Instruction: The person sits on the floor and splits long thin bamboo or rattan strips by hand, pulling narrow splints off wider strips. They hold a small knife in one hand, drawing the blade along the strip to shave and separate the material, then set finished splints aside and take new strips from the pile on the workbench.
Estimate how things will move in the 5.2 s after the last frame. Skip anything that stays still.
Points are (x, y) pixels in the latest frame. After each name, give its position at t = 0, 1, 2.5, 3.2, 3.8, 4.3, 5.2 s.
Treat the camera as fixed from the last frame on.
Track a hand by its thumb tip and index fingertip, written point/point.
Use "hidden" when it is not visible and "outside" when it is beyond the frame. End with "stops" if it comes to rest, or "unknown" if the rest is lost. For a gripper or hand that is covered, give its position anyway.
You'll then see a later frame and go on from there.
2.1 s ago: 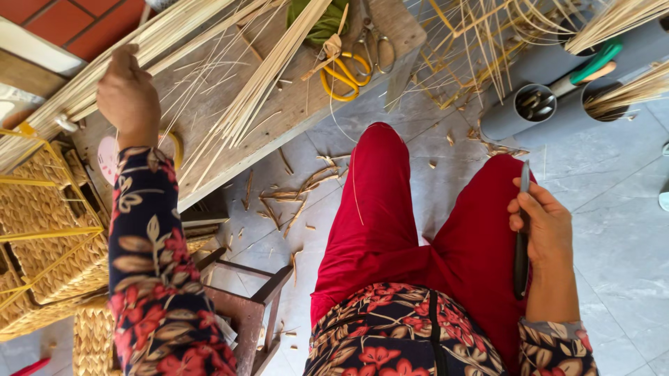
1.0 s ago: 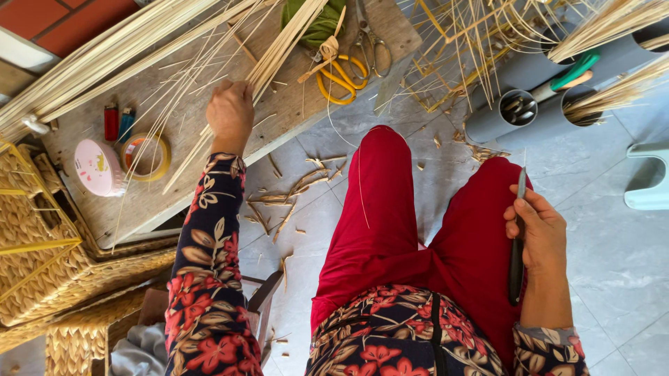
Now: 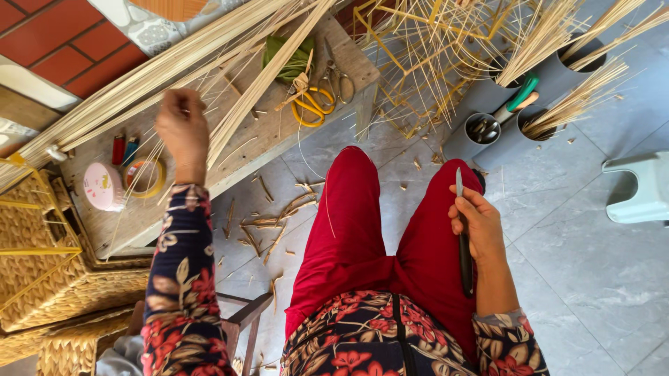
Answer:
black-handled knife: (463, 230) (452, 227) (450, 275) (428, 277) (435, 277) (435, 277) (443, 272)
long thin bamboo strip: (246, 61) (502, 319) (512, 188) (485, 201) (490, 205) (490, 212) (500, 210)
left hand: (193, 91)/(194, 95) (407, 265)/(428, 264) (338, 199)/(334, 180) (410, 220)/(417, 208) (415, 228)/(419, 211) (411, 225)/(420, 212) (425, 227)/(428, 218)
right hand: (459, 199)/(452, 189) (443, 198)/(439, 185) (430, 276)/(417, 249) (429, 252)/(417, 205) (438, 252)/(422, 212) (437, 248)/(423, 213) (445, 242)/(424, 216)

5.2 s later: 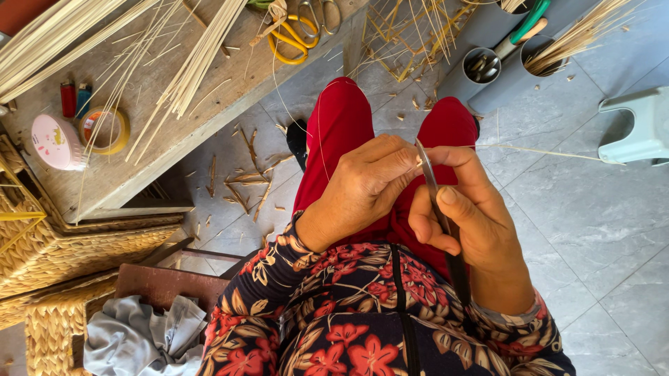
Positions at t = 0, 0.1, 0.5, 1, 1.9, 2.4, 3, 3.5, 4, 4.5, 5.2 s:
black-handled knife: (443, 219) (442, 220) (441, 216) (431, 209) (418, 205) (420, 201) (461, 192) (465, 192) (448, 195) (492, 189) (463, 197)
long thin bamboo strip: (512, 147) (514, 148) (515, 148) (511, 143) (513, 110) (516, 148) (494, 133) (509, 141) (509, 140) (482, 153) (473, 156)
left hand: (425, 171)/(429, 159) (425, 171)/(427, 162) (425, 170)/(427, 160) (408, 167)/(399, 149) (397, 172)/(388, 170) (397, 172)/(389, 169) (329, 187)/(324, 184) (298, 194)/(293, 190) (404, 185)/(413, 152) (328, 198)/(341, 189) (383, 194)/(395, 179)
right hand: (448, 186)/(423, 159) (445, 187)/(424, 160) (448, 184)/(427, 160) (426, 187)/(427, 157) (410, 186)/(417, 165) (403, 188)/(433, 150) (456, 167)/(472, 137) (462, 172)/(482, 143) (433, 181)/(453, 149) (492, 163)/(505, 142) (454, 178)/(461, 154)

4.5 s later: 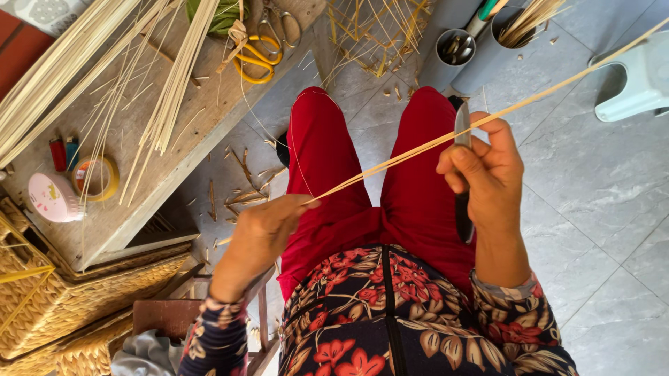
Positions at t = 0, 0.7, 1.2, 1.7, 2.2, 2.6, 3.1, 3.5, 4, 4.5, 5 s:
black-handled knife: (463, 172) (435, 186) (443, 180) (431, 190) (433, 190) (419, 196) (467, 178) (435, 190) (467, 177) (447, 187) (479, 177)
long thin bamboo strip: (444, 139) (436, 144) (421, 152) (412, 161) (403, 164) (401, 169) (401, 169) (401, 168) (392, 169) (390, 174) (386, 174)
left hand: (303, 209)/(315, 198) (354, 197)/(362, 180) (330, 213)/(324, 169) (356, 195)/(364, 184) (342, 211)/(345, 174) (368, 192)/(376, 171) (320, 210)/(329, 191) (379, 187)/(391, 162) (323, 200)/(333, 183) (350, 197)/(358, 186) (319, 206)/(329, 195)
right hand: (458, 146)/(468, 123) (422, 168)/(426, 143) (431, 161)/(436, 139) (419, 174)/(425, 147) (420, 173)/(426, 149) (406, 181)/(409, 158) (465, 154)/(471, 137) (423, 174)/(427, 153) (463, 152)/(470, 137) (439, 167)/(443, 144) (476, 151)/(481, 136)

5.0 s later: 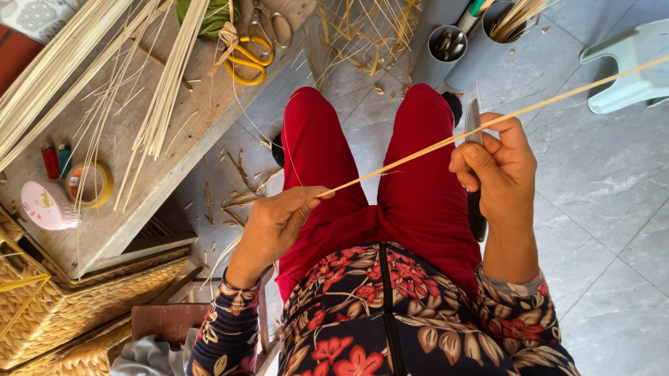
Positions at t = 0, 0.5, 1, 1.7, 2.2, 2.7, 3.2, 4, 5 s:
black-handled knife: (475, 169) (563, 150) (425, 187) (607, 186) (437, 183) (456, 181) (458, 177) (473, 174) (500, 155)
long thin bamboo strip: (382, 169) (352, 169) (371, 162) (360, 190) (374, 176) (385, 181) (386, 188) (387, 174) (441, 169)
left hand: (316, 202)/(325, 191) (273, 207)/(285, 199) (358, 178)/(372, 179) (277, 214)/(282, 209) (361, 171)/(362, 173) (364, 187)/(372, 191) (354, 211)/(363, 209) (302, 207)/(301, 183) (349, 221)/(365, 222)
right hand: (470, 143)/(475, 128) (572, 119)/(580, 116) (411, 169)/(394, 147) (641, 128)/(625, 130) (410, 159)/(404, 152) (440, 139)/(437, 144) (443, 139)/(436, 137) (462, 137)/(451, 139) (513, 128)/(507, 101)

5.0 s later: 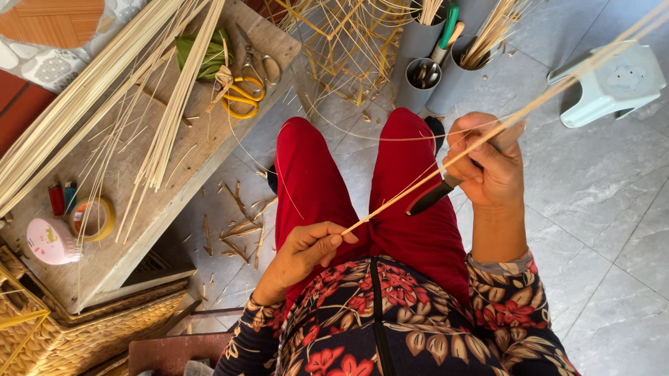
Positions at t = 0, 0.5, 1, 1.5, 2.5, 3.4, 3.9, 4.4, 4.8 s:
black-handled knife: (468, 167) (531, 161) (564, 179) (426, 173) hidden (416, 184) (422, 185) (429, 188) (423, 187)
long thin bamboo strip: (418, 184) (386, 179) (338, 162) (358, 183) (315, 194) (152, 158) (77, 142) (86, 161) (86, 161)
left hand: (338, 238)/(353, 239) (292, 245)/(305, 246) (283, 233)/(297, 236) (310, 229)/(325, 235) (265, 233)/(278, 222) unknown
right hand: (477, 143)/(468, 120) (546, 114)/(540, 118) (585, 134)/(582, 120) (401, 152)/(387, 138) unknown

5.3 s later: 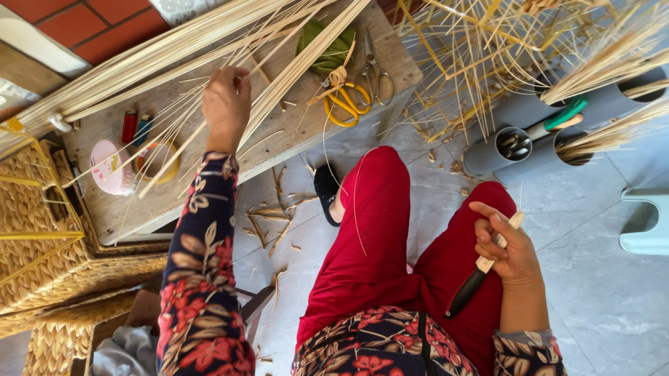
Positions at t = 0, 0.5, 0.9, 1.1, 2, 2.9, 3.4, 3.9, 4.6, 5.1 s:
black-handled knife: (485, 263) (492, 275) (471, 280) (526, 273) (473, 263) (486, 311) (495, 313) (497, 304) (465, 284) (535, 252)
long thin bamboo strip: (256, 68) (225, 49) (556, 144) (607, 223) (514, 252) (589, 239) (608, 252) (612, 244) (585, 227) (534, 234)
left hand: (248, 76)/(244, 76) (223, 129)/(228, 118) (405, 221)/(414, 212) (441, 268)/(450, 260) (406, 255)/(411, 252) (468, 272)/(484, 254) (481, 275)/(506, 258) (484, 282)/(505, 262) (453, 272)/(452, 266) (329, 270)/(326, 268)
right hand: (496, 217)/(475, 208) (499, 225)/(474, 218) (453, 278)/(439, 264) (502, 266)/(491, 245) (486, 243)/(447, 249) (496, 318)/(479, 254) (504, 319)/(485, 261) (506, 309)/(491, 264) (457, 284)/(482, 241) (522, 245)/(561, 224)

